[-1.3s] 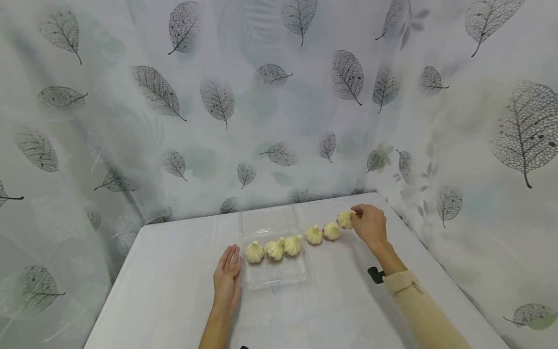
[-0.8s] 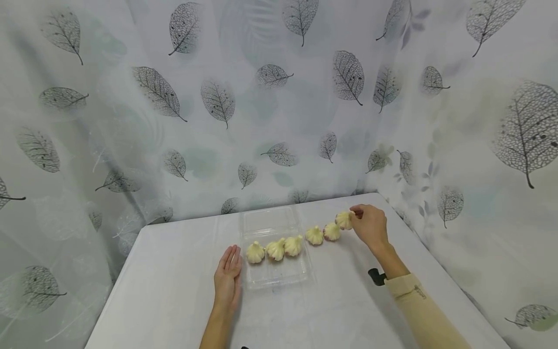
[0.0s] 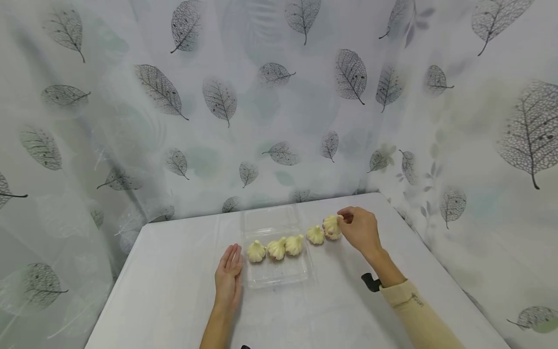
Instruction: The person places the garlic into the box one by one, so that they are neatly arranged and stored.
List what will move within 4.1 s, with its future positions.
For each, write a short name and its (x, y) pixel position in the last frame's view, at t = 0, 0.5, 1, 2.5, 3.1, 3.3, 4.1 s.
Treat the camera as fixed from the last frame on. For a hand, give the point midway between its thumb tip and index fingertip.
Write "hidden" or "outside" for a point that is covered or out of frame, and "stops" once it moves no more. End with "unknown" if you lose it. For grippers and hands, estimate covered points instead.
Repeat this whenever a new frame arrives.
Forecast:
garlic bulb: (332, 224) (323, 229) (313, 236) (296, 255) (295, 262) (295, 263) (295, 267)
right hand: (342, 216) (332, 221) (320, 228) (305, 247) (301, 254) (301, 256) (300, 259)

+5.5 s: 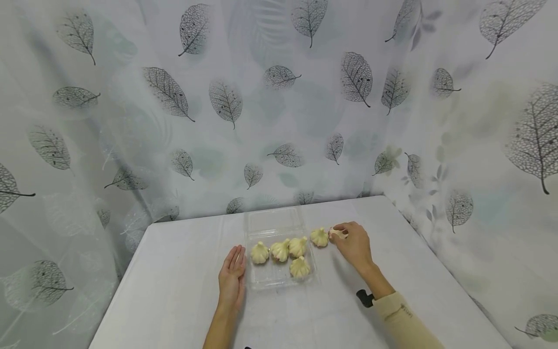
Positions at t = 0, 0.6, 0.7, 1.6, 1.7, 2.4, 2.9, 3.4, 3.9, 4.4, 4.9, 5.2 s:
garlic bulb: (337, 235) (337, 234) (337, 235) (338, 232) (338, 232) (336, 229) (333, 230) (329, 232) (322, 234) (317, 236) (310, 238) (305, 240)
right hand: (336, 232) (344, 231) (344, 231) (347, 227) (347, 227) (346, 225) (344, 225) (340, 227) (333, 229) (327, 231) (320, 234) (315, 235)

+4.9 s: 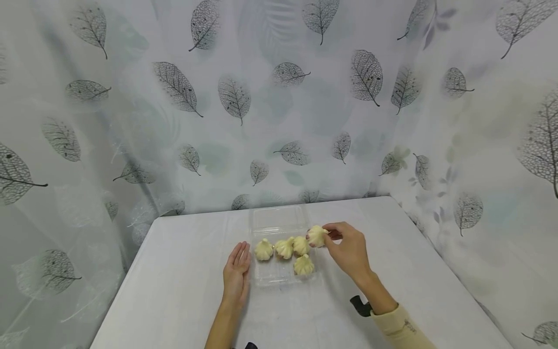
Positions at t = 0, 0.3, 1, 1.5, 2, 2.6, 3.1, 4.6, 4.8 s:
garlic bulb: (316, 237) (311, 238) (301, 243) (293, 248) (288, 254) (285, 260) (283, 265) stops
right hand: (327, 233) (322, 234) (310, 238) (302, 242) (296, 248) (292, 255) (289, 261) stops

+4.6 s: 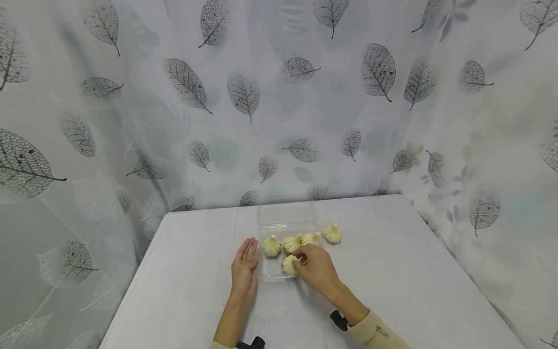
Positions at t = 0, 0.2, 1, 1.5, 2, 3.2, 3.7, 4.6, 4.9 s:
right hand: (296, 259) (297, 258) (317, 237) (333, 227) (336, 223) (337, 225) (339, 221) (336, 218) (334, 218)

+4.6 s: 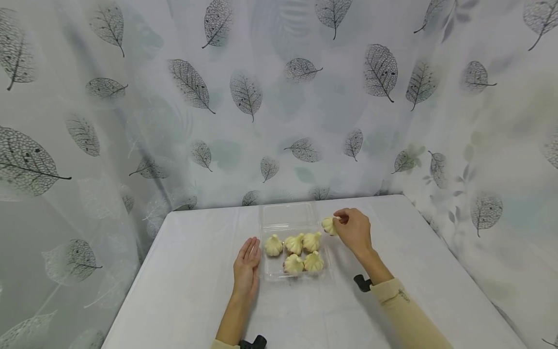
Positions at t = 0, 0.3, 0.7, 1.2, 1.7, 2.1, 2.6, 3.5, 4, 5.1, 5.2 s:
garlic bulb: (330, 226) (329, 226) (323, 226) (314, 228) (301, 233) (295, 237) (288, 242) (276, 255) (271, 262) (272, 267) (272, 268)
right hand: (337, 218) (336, 217) (330, 218) (320, 220) (308, 226) (301, 229) (294, 234) (279, 247) (274, 254) stops

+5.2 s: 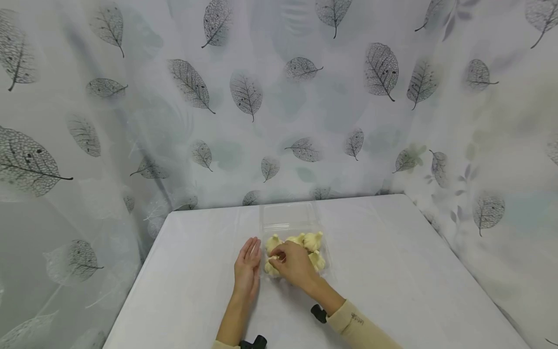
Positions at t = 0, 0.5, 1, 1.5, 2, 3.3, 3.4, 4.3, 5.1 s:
left hand: (257, 247) (255, 239) (255, 229) (258, 225) (261, 227) (261, 227) (261, 226) (262, 229) (263, 233)
right hand: (274, 257) (294, 238) (322, 216) (327, 219) (324, 222) (324, 221) (324, 221) (325, 224) (330, 225)

